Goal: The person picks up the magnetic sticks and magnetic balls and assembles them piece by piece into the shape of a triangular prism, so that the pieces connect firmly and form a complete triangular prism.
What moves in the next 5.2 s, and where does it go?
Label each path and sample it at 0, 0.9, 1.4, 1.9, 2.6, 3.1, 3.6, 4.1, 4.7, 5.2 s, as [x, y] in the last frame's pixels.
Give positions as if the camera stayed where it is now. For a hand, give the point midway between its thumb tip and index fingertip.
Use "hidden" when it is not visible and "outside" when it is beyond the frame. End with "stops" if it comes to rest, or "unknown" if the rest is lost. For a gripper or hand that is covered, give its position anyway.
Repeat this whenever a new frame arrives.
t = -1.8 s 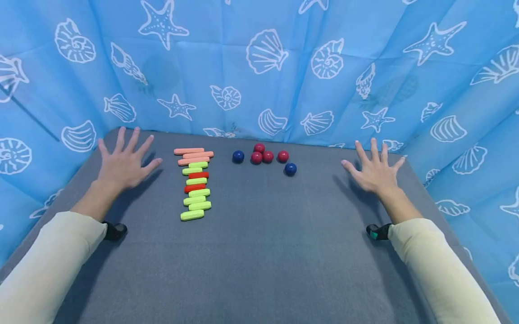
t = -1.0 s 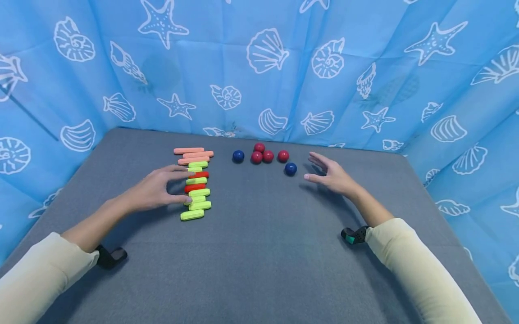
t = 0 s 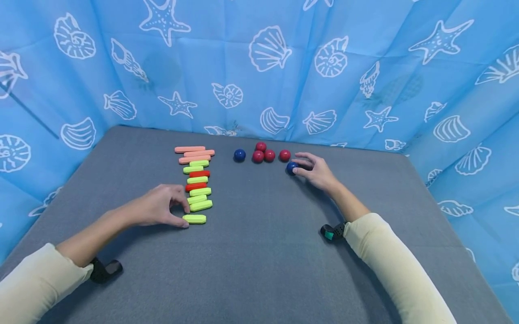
neon yellow magnetic stick: [195, 219] [233, 195] [259, 189] [270, 191] [270, 191] [270, 191] [270, 190] [269, 188] [269, 190] [276, 185]
blue magnetic ball: [292, 168] [291, 185] [286, 193] [285, 193] [286, 193] [286, 193] [285, 193] [284, 191] [284, 195] [286, 198]
blue magnetic ball: [240, 155] [240, 155] [240, 155] [240, 155] [240, 155] [239, 156] [247, 172] [251, 184] [254, 185] [267, 174]
left hand: [194, 221] [233, 199] [259, 191] [270, 192] [249, 149] [243, 146] [253, 162] [258, 174] [261, 177] [241, 181]
right hand: [300, 162] [299, 180] [293, 188] stops

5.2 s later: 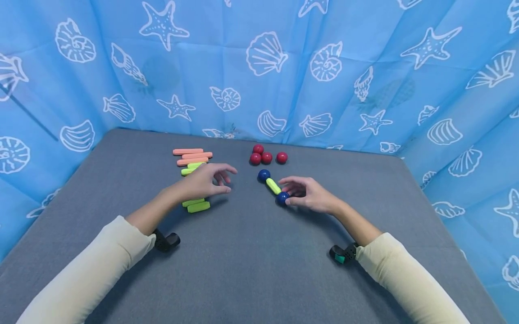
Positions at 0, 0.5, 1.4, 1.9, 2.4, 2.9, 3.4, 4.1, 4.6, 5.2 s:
neon yellow magnetic stick: [199, 207] [199, 206] [227, 205] [262, 196] [269, 198] stops
neon yellow magnetic stick: [193, 202] [193, 202] [193, 202] [193, 202] [193, 202] [193, 200] [193, 199] [225, 191] [258, 183] [263, 184]
left hand: [238, 183] [207, 205] [234, 200] [266, 189] [271, 190] [218, 194] [195, 199] [226, 190] [258, 181] [265, 181]

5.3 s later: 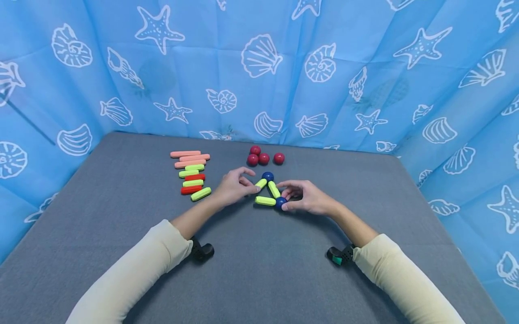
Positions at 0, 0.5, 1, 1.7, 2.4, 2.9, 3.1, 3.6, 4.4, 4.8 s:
red magnetic ball: [252, 160] [252, 160] [252, 160] [247, 167] [246, 201] [247, 203] stops
left hand: [262, 182] [258, 178] [255, 157] [252, 160] [252, 193] [253, 195] stops
right hand: [285, 197] [285, 197] [285, 197] [285, 197] [285, 197] [284, 197] [283, 196] [276, 175] [271, 177] [272, 176]

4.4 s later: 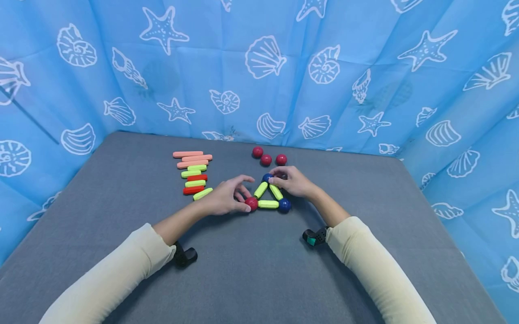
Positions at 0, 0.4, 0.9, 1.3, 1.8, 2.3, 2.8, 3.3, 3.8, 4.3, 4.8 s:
neon yellow magnetic stick: [203, 193] [203, 193] [203, 193] [203, 193] [206, 194] [218, 195] [241, 182] [262, 171] [267, 172] stops
red magnetic stick: [194, 190] [194, 190] [194, 190] [194, 190] [194, 190] [194, 190] [194, 190] [194, 190] [194, 190] [194, 190] [209, 188]
left hand: [258, 195] [259, 195] [253, 194] [216, 186] [210, 193] [222, 191] [244, 176] [267, 166] [270, 168] [226, 166] [217, 184]
right hand: [274, 178] [275, 177] [283, 197] stops

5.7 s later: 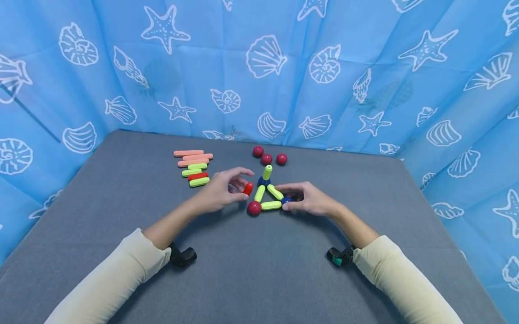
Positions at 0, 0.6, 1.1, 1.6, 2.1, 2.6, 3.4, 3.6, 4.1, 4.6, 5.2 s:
red magnetic stick: [247, 190] [256, 197] stops
red magnetic ball: [258, 152] [258, 152] [258, 152] [258, 152] [258, 152] [258, 150] [261, 152] [267, 154] [270, 163] stops
left hand: [256, 187] [265, 193] [262, 193] [255, 160] [261, 145] [266, 147] [267, 144] [273, 145] [277, 157] [272, 150] [273, 153]

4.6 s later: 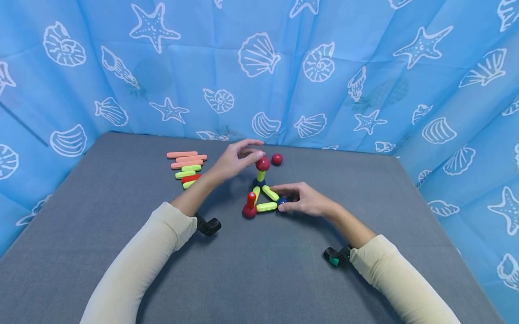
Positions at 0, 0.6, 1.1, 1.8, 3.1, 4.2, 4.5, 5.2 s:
red magnetic ball: hidden hidden [256, 153] [255, 173] [254, 192] stops
long peach magnetic stick: [187, 164] [187, 164] [187, 164] [187, 164] [187, 164] [187, 164] [187, 163] [209, 149]
left hand: [267, 150] [268, 153] [264, 147] [262, 163] [261, 191] [178, 162] [179, 160] [202, 135]

